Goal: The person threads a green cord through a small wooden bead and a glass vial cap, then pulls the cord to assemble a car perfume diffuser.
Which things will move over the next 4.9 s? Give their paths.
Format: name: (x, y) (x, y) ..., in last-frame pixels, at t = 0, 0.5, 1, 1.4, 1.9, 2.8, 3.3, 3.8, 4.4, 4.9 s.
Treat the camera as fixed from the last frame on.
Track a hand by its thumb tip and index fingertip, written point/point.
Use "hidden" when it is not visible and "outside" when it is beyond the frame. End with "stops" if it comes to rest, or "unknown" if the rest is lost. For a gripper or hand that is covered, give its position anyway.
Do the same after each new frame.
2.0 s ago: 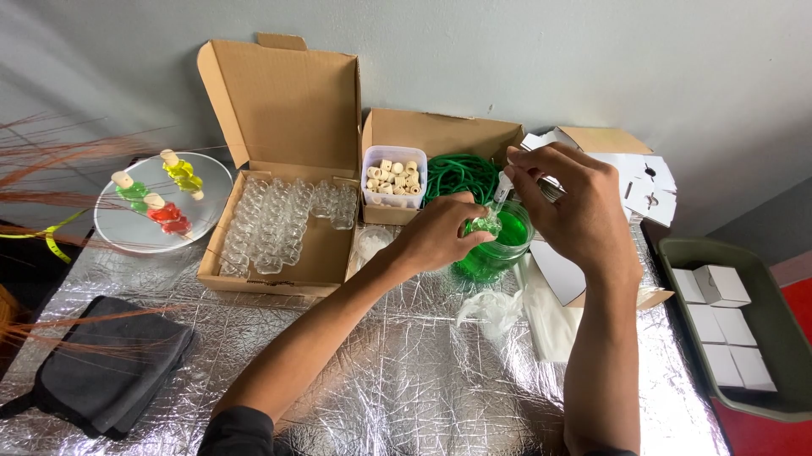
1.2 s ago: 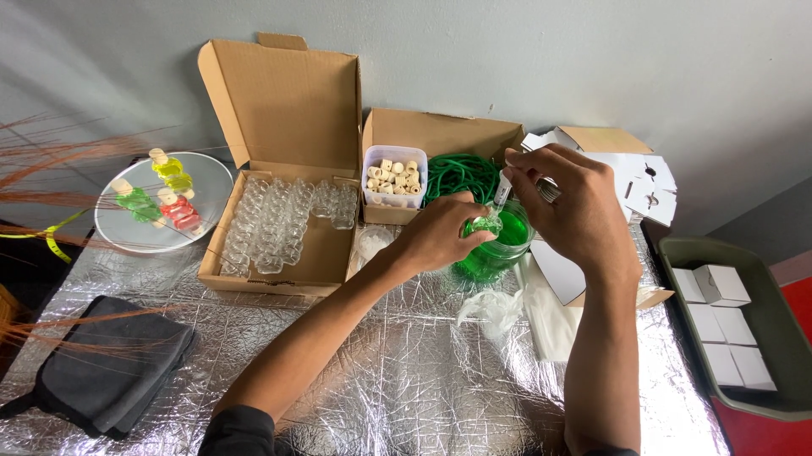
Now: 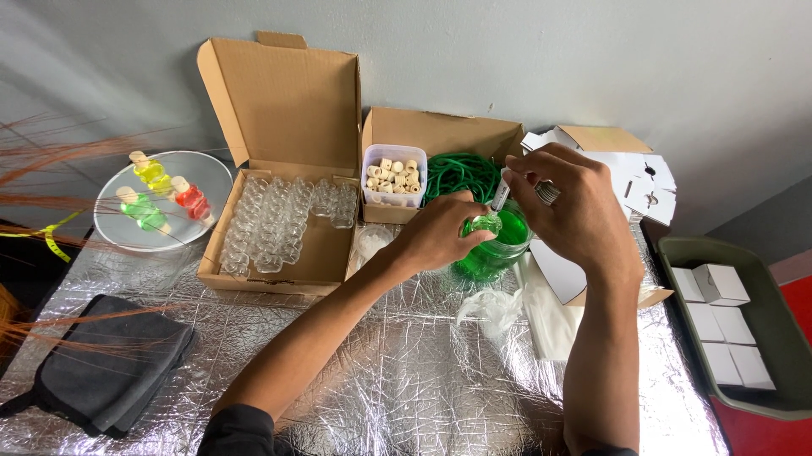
small glass vial of green liquid: (483, 224) (485, 225) (483, 226) (484, 227) (484, 227) (407, 290) (409, 301) stops
plastic syringe with needle: (502, 190) (498, 188) (489, 191) (497, 190) (521, 195) (454, 218) (435, 224) (421, 229) (449, 284) (449, 284)
left hand: (486, 233)/(485, 212) (487, 233)/(486, 212) (487, 235)/(486, 215) (486, 235)/(484, 215) (487, 235)/(487, 221) (416, 299)/(419, 286) (413, 309)/(420, 294) stops
right hand: (503, 178)/(505, 170) (484, 191)/(497, 166) (482, 194)/(488, 176) (485, 190)/(495, 169) (504, 193)/(513, 170) (448, 217)/(446, 201) (439, 232)/(434, 216) (441, 232)/(433, 217) (447, 240)/(440, 234) (447, 236)/(444, 241)

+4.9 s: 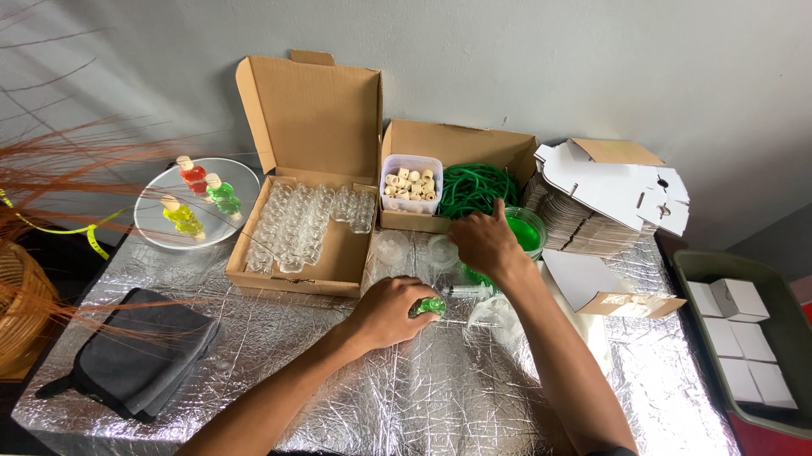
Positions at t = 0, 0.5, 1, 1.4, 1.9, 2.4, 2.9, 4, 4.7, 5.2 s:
clear round plastic cup: (441, 253) (444, 257) (440, 257) (437, 257) (439, 249) (436, 253) hidden (427, 269) stops
right hand: (464, 245)/(461, 250) (457, 257)/(447, 242) (436, 246)/(430, 242) (454, 258)/(453, 258) (461, 282)/(454, 281) (455, 251)/(456, 251) (454, 256)/(447, 259) (444, 264)/(442, 267) (432, 276)/(427, 274) (426, 270)/(427, 268)

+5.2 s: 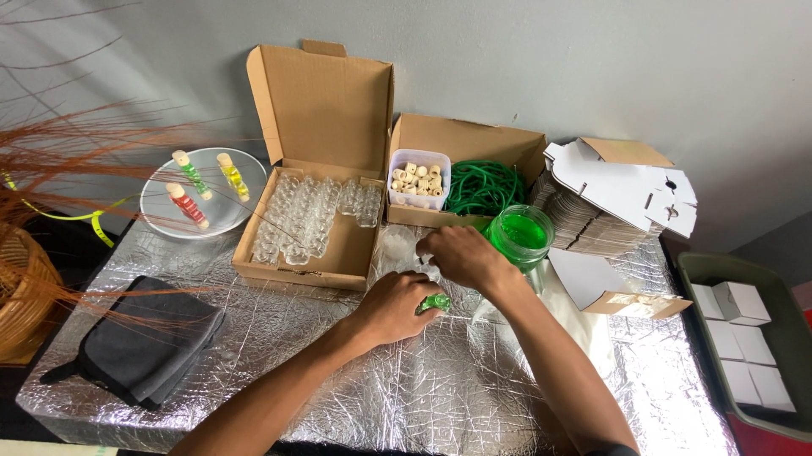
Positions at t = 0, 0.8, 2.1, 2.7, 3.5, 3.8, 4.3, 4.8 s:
clear round plastic cup: (428, 266) (430, 243) (432, 243) hidden hidden hidden hidden hidden
tiny translucent vial stopper: hidden hidden hidden hidden hidden hidden (444, 243) (443, 295)
left hand: (437, 312)/(442, 296) (437, 310)/(442, 294) (442, 311)/(440, 293) (434, 312)/(433, 298) (432, 330)/(428, 309) (433, 328)/(429, 310) (428, 327)/(428, 307) (433, 319)/(433, 304)
right hand: (430, 267)/(431, 264) (459, 240)/(456, 237) (450, 243)/(444, 248) (437, 239)/(428, 243) (423, 256)/(407, 259) (421, 250)/(409, 256) (430, 252)/(428, 247) (450, 297)/(441, 297)

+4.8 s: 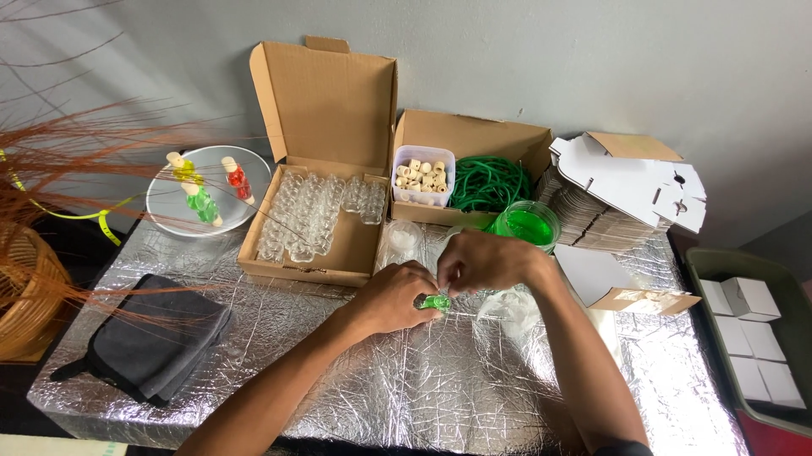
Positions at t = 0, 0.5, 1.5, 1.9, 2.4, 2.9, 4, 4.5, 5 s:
small glass vial of green liquid: (435, 303) (435, 301) (434, 300) (437, 296) (437, 298) (433, 298) (438, 301) (438, 299) (442, 282)
left hand: (434, 314)/(434, 299) (437, 314)/(434, 298) (437, 311)/(434, 298) (436, 311)/(432, 305) (440, 311)/(435, 297) (444, 312)/(434, 301) (436, 307)/(430, 304) (435, 307)/(434, 304) (449, 295)/(449, 283)
right hand: (451, 292)/(442, 292) (453, 291)/(444, 296) (446, 285)/(435, 276) (449, 292)/(440, 283) (449, 296)/(430, 291) (448, 300)/(430, 298) (444, 300)/(439, 291) (442, 300)/(438, 286) (444, 275)/(444, 265)

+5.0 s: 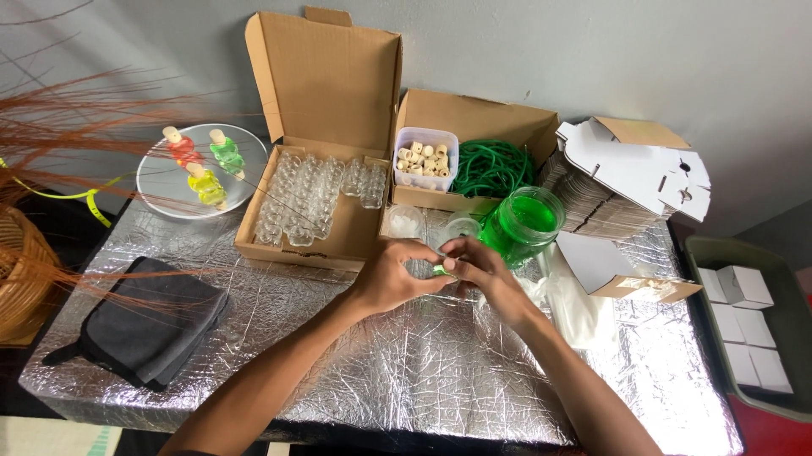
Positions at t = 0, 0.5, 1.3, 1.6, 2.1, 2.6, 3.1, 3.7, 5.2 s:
small glass vial of green liquid: (441, 270) (450, 278) (447, 264) (440, 254) (428, 235) (438, 268) (444, 292) stops
tiny translucent vial stopper: (448, 263) (447, 260) (445, 254) (441, 250) (429, 231) hidden hidden hidden hidden
left hand: (449, 283)/(449, 270) (453, 286)/(455, 277) (453, 271)/(461, 236) (447, 261)/(452, 243) (435, 242)/(437, 221) (447, 276)/(453, 260) (452, 298)/(462, 286) (456, 303)/(466, 289) (457, 303)/(465, 287)
right hand: (444, 263)/(443, 252) (449, 263)/(443, 289) (488, 229)/(439, 265) (464, 249)/(455, 240) (457, 271)/(444, 263) (467, 249)/(459, 241) (465, 243)/(452, 231) (456, 240)/(470, 233) (454, 247)/(462, 223)

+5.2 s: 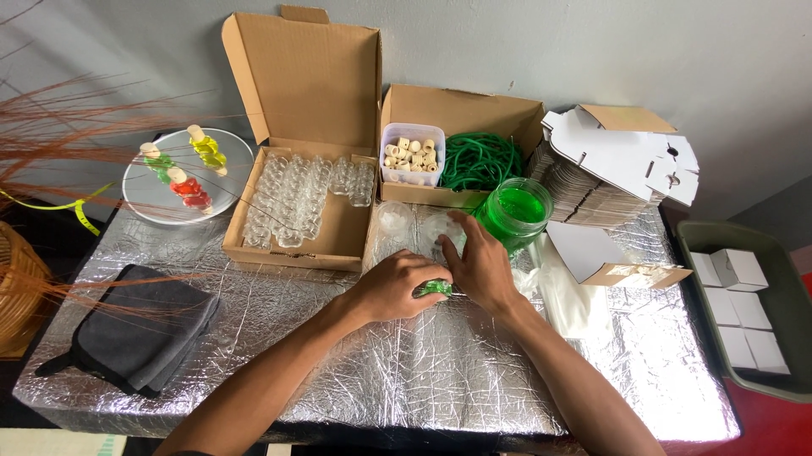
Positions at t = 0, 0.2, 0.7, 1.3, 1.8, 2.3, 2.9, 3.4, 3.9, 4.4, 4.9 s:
right hand: (443, 241)/(450, 217) (440, 245)/(443, 235) (436, 244)/(435, 236) (432, 248)/(434, 234) (441, 252)/(443, 218) (443, 252)/(444, 221) (457, 240)/(443, 236) (468, 252)/(442, 242) (472, 256)/(440, 220) (469, 257)/(441, 225) (460, 251)/(438, 225)

